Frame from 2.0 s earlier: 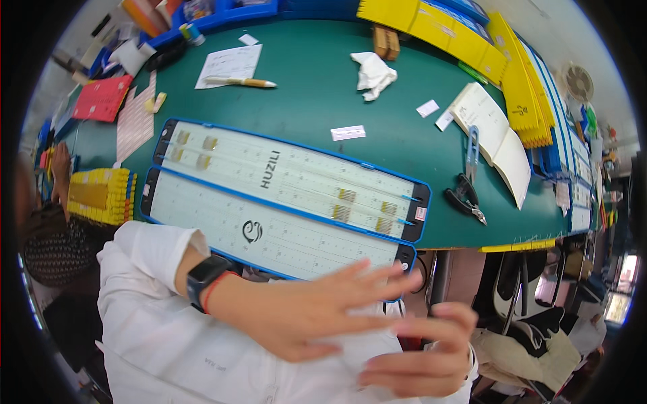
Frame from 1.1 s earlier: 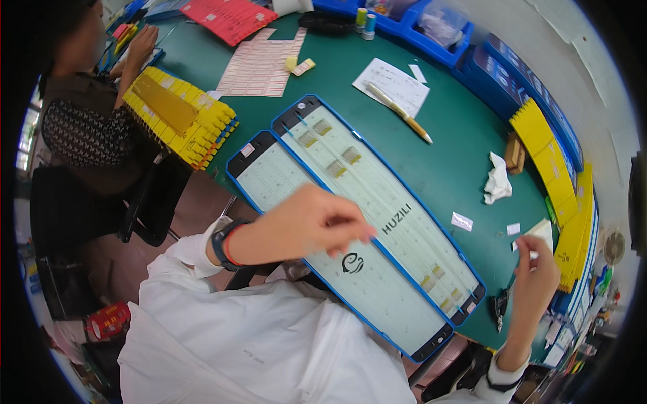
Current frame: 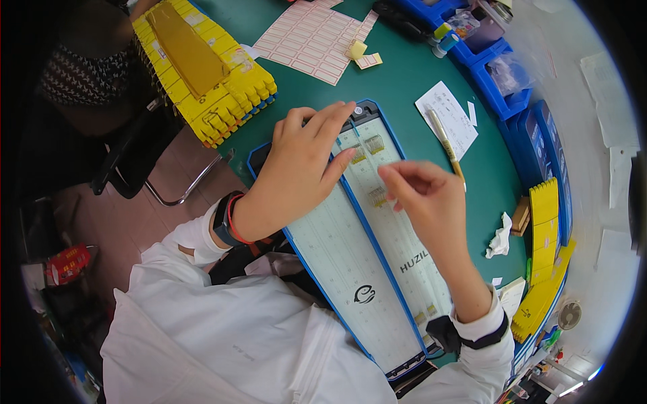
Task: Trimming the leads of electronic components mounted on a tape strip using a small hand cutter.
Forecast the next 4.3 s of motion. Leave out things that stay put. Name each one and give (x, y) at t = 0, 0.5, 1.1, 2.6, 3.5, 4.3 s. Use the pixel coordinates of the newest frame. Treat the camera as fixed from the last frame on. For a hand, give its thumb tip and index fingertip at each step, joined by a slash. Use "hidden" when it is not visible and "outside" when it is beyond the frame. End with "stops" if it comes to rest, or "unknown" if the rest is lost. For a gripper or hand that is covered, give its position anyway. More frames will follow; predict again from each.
left hand: (347, 154)/(353, 106) (345, 158)/(348, 103) (352, 168)/(358, 124) unknown
right hand: (385, 173)/(384, 176) (364, 135)/(365, 135) (378, 158)/(380, 159) (479, 267)/(482, 254) (472, 277)/(478, 269) (433, 310)/(445, 299)

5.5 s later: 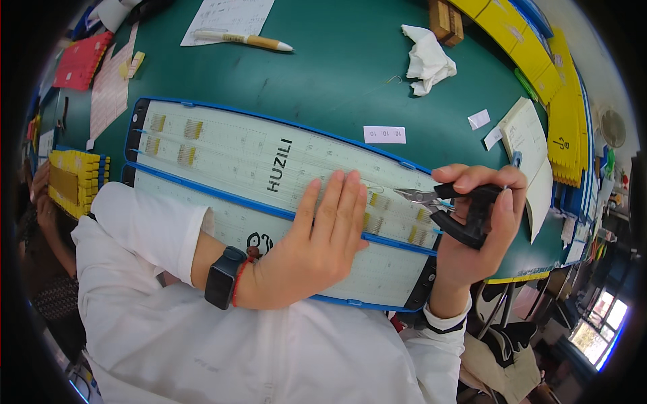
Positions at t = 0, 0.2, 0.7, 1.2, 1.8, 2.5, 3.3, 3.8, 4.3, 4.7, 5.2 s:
black-handled small pliers: (455, 209) (443, 207) (438, 205) (438, 203) (440, 213) (439, 214) (436, 215) (440, 216) (437, 217) (470, 206) (500, 196)
left hand: (348, 235)/(351, 188) (353, 239)/(353, 191) (369, 245)/(355, 193) unknown
right hand: (510, 195)/(494, 181) (505, 190)/(484, 194) (501, 182)/(479, 190) (502, 179)/(477, 187) (509, 190)/(485, 197) (503, 192)/(484, 202) (493, 191)/(480, 202) (506, 195)/(483, 202) (501, 194)/(479, 204) (526, 204)/(524, 204) (459, 200)/(459, 180)

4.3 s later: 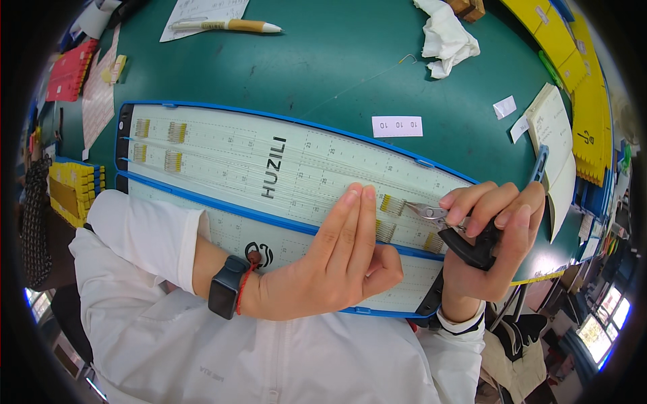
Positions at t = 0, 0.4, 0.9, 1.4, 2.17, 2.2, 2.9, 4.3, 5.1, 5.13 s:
black-handled small pliers: (458, 229) (495, 214) (526, 200) hidden hidden hidden hidden (527, 207) (480, 254) (479, 254)
crumpled white cloth: (446, 38) (446, 38) (446, 38) (446, 38) (436, 42) (437, 44) (451, 51) (444, 55) stops
right hand: (534, 211)/(506, 215) (554, 213)/(551, 211) (481, 202)/(482, 177) (450, 108)/(431, 85) (467, 120)/(443, 92) (475, 125)/(454, 97) (489, 131)/(473, 111) (511, 216)/(543, 185) (545, 259)/(520, 248) (545, 258)/(520, 248)

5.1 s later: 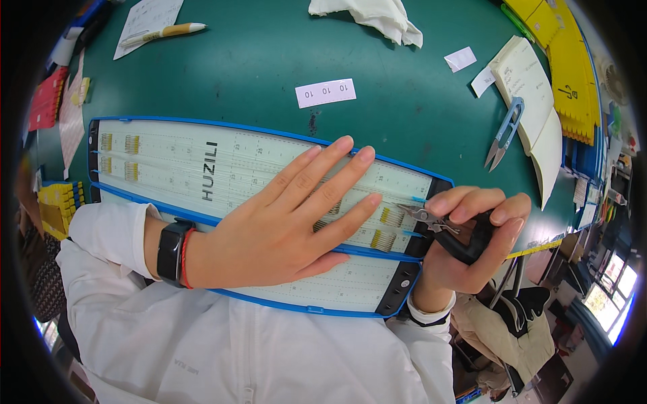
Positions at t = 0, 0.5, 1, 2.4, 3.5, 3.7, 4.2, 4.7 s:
black-handled small pliers: (452, 227) (458, 235) (458, 231) (453, 237) (457, 241) (455, 242) (463, 242) (485, 198)
left hand: (327, 261)/(376, 202) (326, 260)/(377, 204) (328, 260)/(377, 204) (324, 260)/(370, 214) unknown
right hand: (530, 227)/(498, 217) (528, 227)/(503, 225) (528, 223)/(502, 219) (521, 230)/(494, 225) (525, 233)/(500, 231) (527, 237)/(497, 229) (533, 239)/(503, 227) (514, 219)/(532, 208)

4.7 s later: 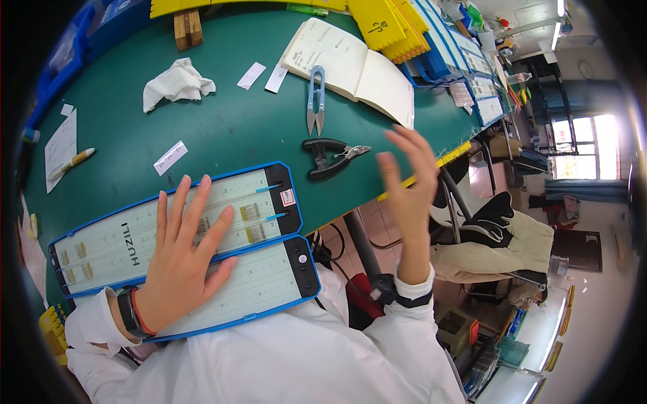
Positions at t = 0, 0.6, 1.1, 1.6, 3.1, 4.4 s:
left hand: (224, 260)/(227, 214) (223, 255)/(223, 212) (254, 338)/(277, 307) (101, 351)/(128, 367) (85, 274)/(60, 270) (86, 274)/(63, 271)
right hand: (381, 155)/(391, 136) (433, 172)/(436, 170) (268, 377)/(261, 388) outside/(276, 7) (77, 250)/(83, 244) (74, 254)/(80, 247)

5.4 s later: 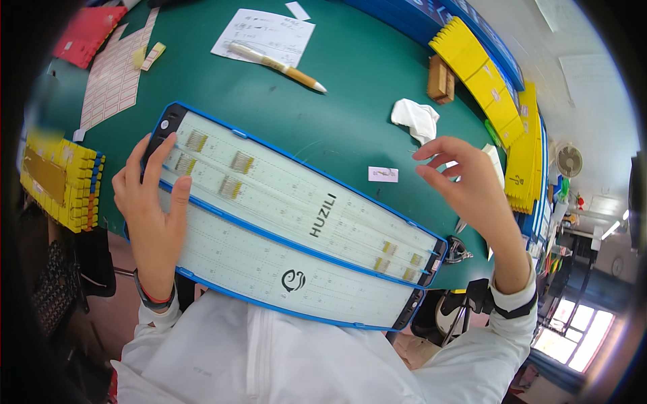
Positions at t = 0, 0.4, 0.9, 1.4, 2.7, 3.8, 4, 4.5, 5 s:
black-handled small pliers: (456, 250) (456, 250) (456, 250) (456, 250) (431, 259) (432, 261) (432, 262) (474, 279) hidden
left hand: (186, 177)/(171, 141) (191, 174)/(176, 139) (331, 278)/(344, 199) (359, 294)/(376, 237) (350, 294)/(369, 241) (349, 292)/(372, 238) unknown
right hand: (423, 171)/(421, 157) (407, 179)/(403, 170) (409, 232)/(413, 215) (453, 261)/(464, 226) (474, 248)/(461, 250) (477, 249)/(464, 253) (476, 251)/(462, 254) (500, 276)/(500, 266) (436, 191)/(435, 174)

